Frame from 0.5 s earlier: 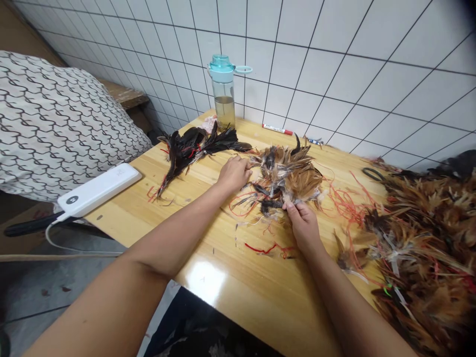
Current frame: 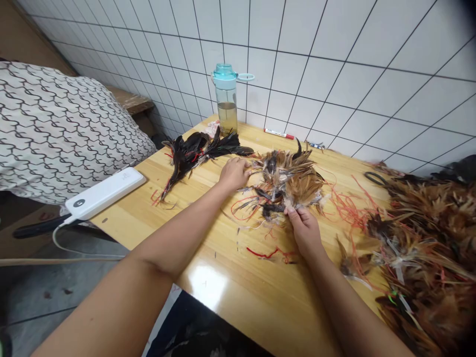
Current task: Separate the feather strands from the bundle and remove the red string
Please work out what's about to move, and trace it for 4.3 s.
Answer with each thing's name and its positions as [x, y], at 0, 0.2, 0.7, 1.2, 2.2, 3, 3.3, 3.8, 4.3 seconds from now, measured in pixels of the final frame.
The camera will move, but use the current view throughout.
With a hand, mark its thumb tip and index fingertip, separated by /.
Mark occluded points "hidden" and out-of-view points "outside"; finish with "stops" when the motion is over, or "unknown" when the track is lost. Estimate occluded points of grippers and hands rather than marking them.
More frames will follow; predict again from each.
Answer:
brown feather bunch: [302, 188] [302, 189] [304, 188] [304, 188] [307, 187] [309, 189] stops
left hand: [249, 171]/[249, 169] [243, 167]/[245, 169] [241, 158]/[238, 158] [238, 158]/[237, 159] [271, 176]/[268, 180] [280, 185]/[280, 188] [277, 186]/[278, 189] [248, 163]/[251, 165] [233, 162]/[238, 161]
right hand: [288, 207]/[284, 214] [288, 208]/[285, 215] [288, 207]/[285, 214] [288, 207]/[285, 215] [294, 205]/[294, 217] [298, 206]/[298, 210] [298, 206]/[300, 211] [296, 206]/[303, 213] [298, 204]/[303, 214]

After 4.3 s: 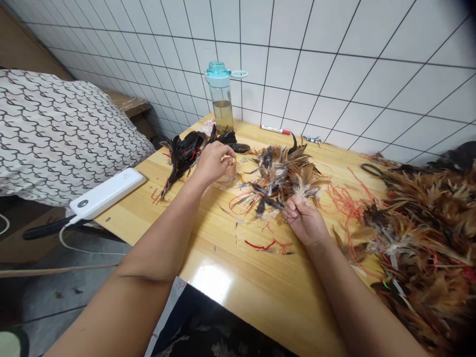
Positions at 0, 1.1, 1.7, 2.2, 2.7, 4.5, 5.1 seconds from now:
brown feather bunch: [306, 183] [292, 182] [298, 189] [296, 184] [293, 180] stops
left hand: [229, 158]/[234, 158] [287, 202]/[285, 208] [290, 205]/[285, 211] [289, 201]/[280, 208] [287, 198]/[286, 200] [290, 203]/[287, 210] [289, 200]/[284, 209]
right hand: [293, 197]/[299, 206] [282, 202]/[284, 215] [290, 212]/[284, 212] [287, 206]/[280, 206] [284, 202]/[280, 206] [286, 201]/[285, 211] [286, 202]/[286, 212]

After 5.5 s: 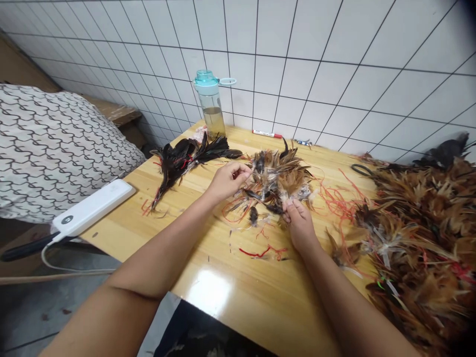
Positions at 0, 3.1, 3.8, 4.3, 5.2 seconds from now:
brown feather bunch: hidden hidden [290, 186] [275, 191] [294, 185]
thin dark feather strand: [260, 201] [258, 204] [259, 200] [252, 198] [228, 192]
left hand: [248, 176]/[250, 175] [249, 205]/[249, 205] [254, 204]/[253, 204] [253, 202]/[257, 202] [235, 175]/[238, 168]

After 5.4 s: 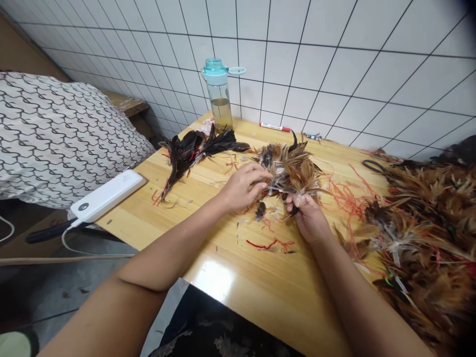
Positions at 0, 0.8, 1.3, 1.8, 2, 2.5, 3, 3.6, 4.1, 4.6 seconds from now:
brown feather bunch: [303, 179] [298, 180] [299, 181] [295, 184] [294, 184] [294, 182] [302, 181] [298, 181] [299, 181] [290, 186]
left hand: [264, 183]/[272, 178] [273, 195]/[274, 198] [275, 191]/[271, 188] [281, 202]/[277, 199] [282, 206]/[277, 201] [279, 205]/[278, 204] [272, 223]/[273, 224] [271, 220]/[275, 222] [286, 205]/[279, 204] [286, 202]/[281, 198]
right hand: [296, 196]/[298, 205] [292, 198]/[294, 208] [293, 197]/[294, 205] [291, 201]/[291, 211] [292, 200]/[292, 211] [292, 199]/[289, 206] [292, 195]/[295, 201] [291, 194]/[292, 206] [291, 197]/[294, 207] [287, 198]/[286, 208]

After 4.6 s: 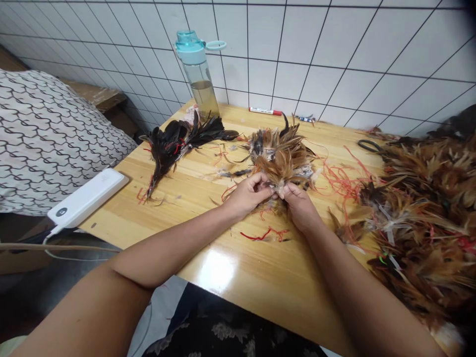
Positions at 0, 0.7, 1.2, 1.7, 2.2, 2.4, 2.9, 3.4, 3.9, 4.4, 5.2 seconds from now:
brown feather bunch: [282, 173] [283, 169] [285, 169] [293, 167] stops
left hand: [278, 191]/[273, 186] [280, 192]/[274, 190] [275, 188]/[271, 184] [253, 182]/[261, 175] [265, 205]/[264, 209] [259, 190]/[260, 194] [265, 196]/[269, 196] [269, 190]/[269, 191] [268, 181]/[264, 183] [266, 175]/[261, 177] [262, 237]/[259, 231]
right hand: [279, 186]/[279, 197] [283, 183]/[283, 194] [280, 187]/[281, 191] [284, 184]/[285, 186] [284, 185]/[285, 189] stops

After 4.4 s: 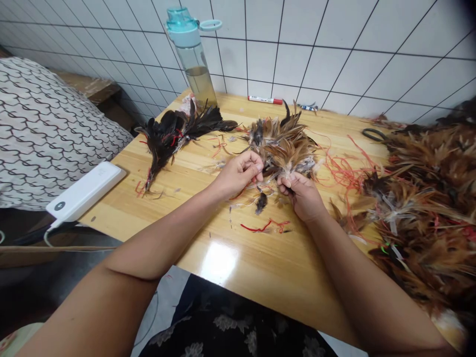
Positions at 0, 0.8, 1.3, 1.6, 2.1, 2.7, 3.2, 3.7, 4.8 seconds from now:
brown feather bunch: [289, 158] [291, 158] [289, 158] [289, 158] [288, 159] [285, 160] [276, 162] [270, 165] [268, 178]
red string piece: [257, 229] [262, 226] [260, 208] [262, 213] [265, 213] [268, 187] [256, 181] [253, 184] hidden
left hand: [266, 166]/[261, 168] [263, 229]/[259, 223] [262, 210]/[262, 215] [256, 206]/[259, 205] [263, 215]/[263, 214] [266, 185]/[265, 187] [267, 185]/[264, 184] [265, 184]/[264, 186] [273, 185]/[267, 189]
right hand: [284, 174]/[282, 184] [285, 174]/[285, 182] [286, 175]/[288, 187] [286, 173]/[286, 186] [284, 174]/[285, 187] [283, 174]/[284, 188] [279, 178]/[282, 192] [275, 178]/[279, 193] [276, 189]/[271, 192]

